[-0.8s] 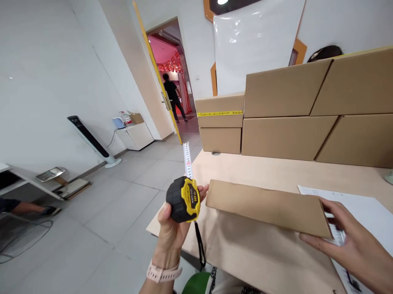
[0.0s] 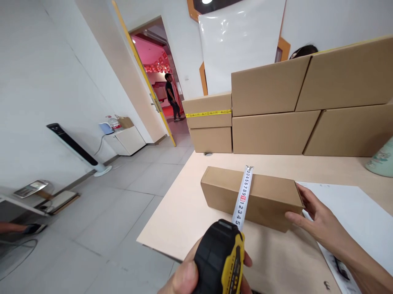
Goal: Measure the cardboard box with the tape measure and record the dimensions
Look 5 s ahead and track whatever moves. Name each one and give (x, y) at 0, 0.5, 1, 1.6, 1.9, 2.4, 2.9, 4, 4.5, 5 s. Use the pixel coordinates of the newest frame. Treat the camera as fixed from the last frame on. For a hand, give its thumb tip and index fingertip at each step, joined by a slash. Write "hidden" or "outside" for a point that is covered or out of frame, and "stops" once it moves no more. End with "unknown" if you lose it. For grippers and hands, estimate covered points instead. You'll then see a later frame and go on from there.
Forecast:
small cardboard box with shipping label: (253, 198) (253, 198) (251, 199) (251, 199) (251, 199) (251, 199) (251, 199) (246, 198) (238, 194) (238, 187)
yellow and black tape measure: (220, 260) (221, 266) (223, 273) (223, 267) (223, 267) (223, 267) (223, 268) hidden (216, 275) (219, 266)
right hand: (285, 208)/(288, 181) (285, 208)/(288, 182) (269, 174)/(251, 173) (260, 173)/(246, 173) (260, 174)/(245, 173) (260, 173)/(246, 173) (260, 173)/(246, 174) (271, 210)/(258, 177) (277, 207)/(259, 199) (305, 233)/(293, 219)

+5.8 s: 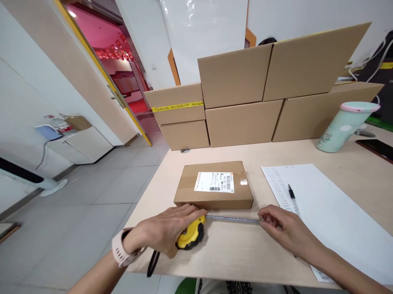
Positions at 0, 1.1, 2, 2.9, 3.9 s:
black and clear pen: (295, 203) (298, 212) (346, 200) (340, 203) (342, 202)
left hand: (171, 255)/(208, 213) outside/(341, 283) outside/(309, 228) (338, 289)/(307, 226) (338, 288)/(307, 226)
right hand: (263, 220)/(261, 221) (306, 203)/(295, 206) (300, 198)/(314, 208) (300, 203)/(313, 211) (301, 202)/(313, 210)

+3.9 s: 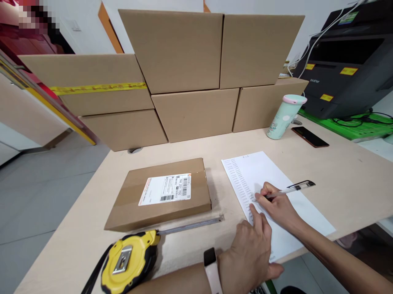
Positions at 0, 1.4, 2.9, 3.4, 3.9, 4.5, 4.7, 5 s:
yellow and black tape measure: (130, 261) (130, 261) (130, 261) (131, 265) (121, 284) (155, 276) (168, 263) (152, 246)
black and clear pen: (286, 190) (286, 189) (270, 205) (250, 187) stops
left hand: (284, 267)/(261, 216) (284, 267)/(262, 215) outside/(266, 245) outside/(95, 251) outside/(109, 257) unknown
right hand: (256, 193)/(265, 199) (258, 192)/(267, 199) (266, 192)/(254, 185) (226, 226)/(223, 217) (215, 235)/(213, 233) (156, 174)/(156, 175) (156, 167)/(156, 168) (165, 163)/(164, 165)

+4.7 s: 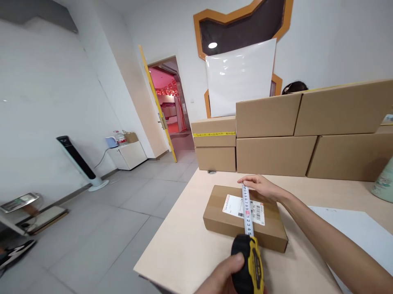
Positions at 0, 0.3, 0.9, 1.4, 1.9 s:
yellow and black tape measure: (247, 265) (232, 244) (197, 199) (203, 189) (202, 188)
left hand: (235, 244)/(260, 262) (223, 218)/(249, 245) (199, 186)/(202, 201) (204, 181)/(206, 186) (199, 179)/(203, 182)
right hand: (241, 184)/(238, 186) (244, 184)/(241, 185) (255, 192)/(254, 196) (280, 206)/(279, 212) (282, 209)/(280, 214)

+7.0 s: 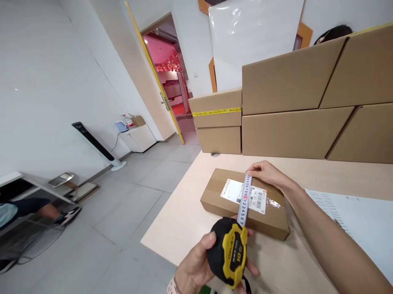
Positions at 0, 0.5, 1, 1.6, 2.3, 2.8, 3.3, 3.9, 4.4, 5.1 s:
small cardboard box with shipping label: (245, 202) (245, 202) (245, 202) (245, 202) (245, 202) (245, 202) (241, 203) (244, 184) stops
yellow and black tape measure: (227, 251) (229, 251) (229, 251) (229, 251) (225, 248) (182, 229) (173, 222) (185, 272) (213, 233) (213, 237)
left hand: (215, 234)/(242, 225) (219, 240)/(239, 214) (220, 240)/(239, 211) (220, 240)/(238, 210) (215, 239)/(238, 215) (175, 225)/(188, 207) (165, 217)/(183, 200) (166, 242)/(207, 224) (202, 209)/(236, 215) (200, 209)/(234, 213)
right hand: (246, 174)/(247, 176) (247, 174)/(247, 176) (247, 173)/(247, 176) (247, 173)/(247, 176) (246, 172)/(246, 175) (275, 181)/(272, 176) (284, 232)/(290, 190) (279, 176)/(278, 160) (268, 149)/(253, 157) (255, 150)/(248, 162)

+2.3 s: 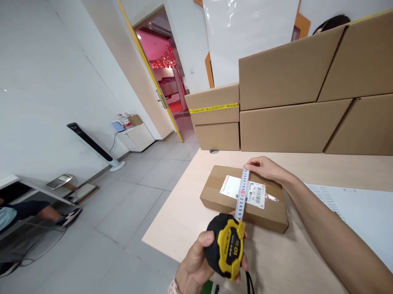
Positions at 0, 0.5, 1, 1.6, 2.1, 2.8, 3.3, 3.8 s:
small cardboard box with shipping label: (244, 198) (244, 198) (240, 200) (243, 181) stops
yellow and black tape measure: (225, 245) (181, 228) (171, 221) (183, 273) (213, 230) (213, 235) (222, 215) (226, 206)
left hand: (215, 237)/(237, 211) (174, 224)/(187, 205) (162, 216)/(181, 199) (163, 243)/(206, 223) (200, 207)/(234, 213) (198, 208)/(232, 210) (211, 195)/(243, 200) (215, 183)/(246, 181)
right hand: (245, 168)/(245, 172) (274, 177)/(271, 172) (283, 227)/(289, 185) (278, 172)/(277, 156) (267, 145)/(252, 153) (253, 146)/(246, 158) (249, 144)/(247, 160) (256, 141)/(246, 158)

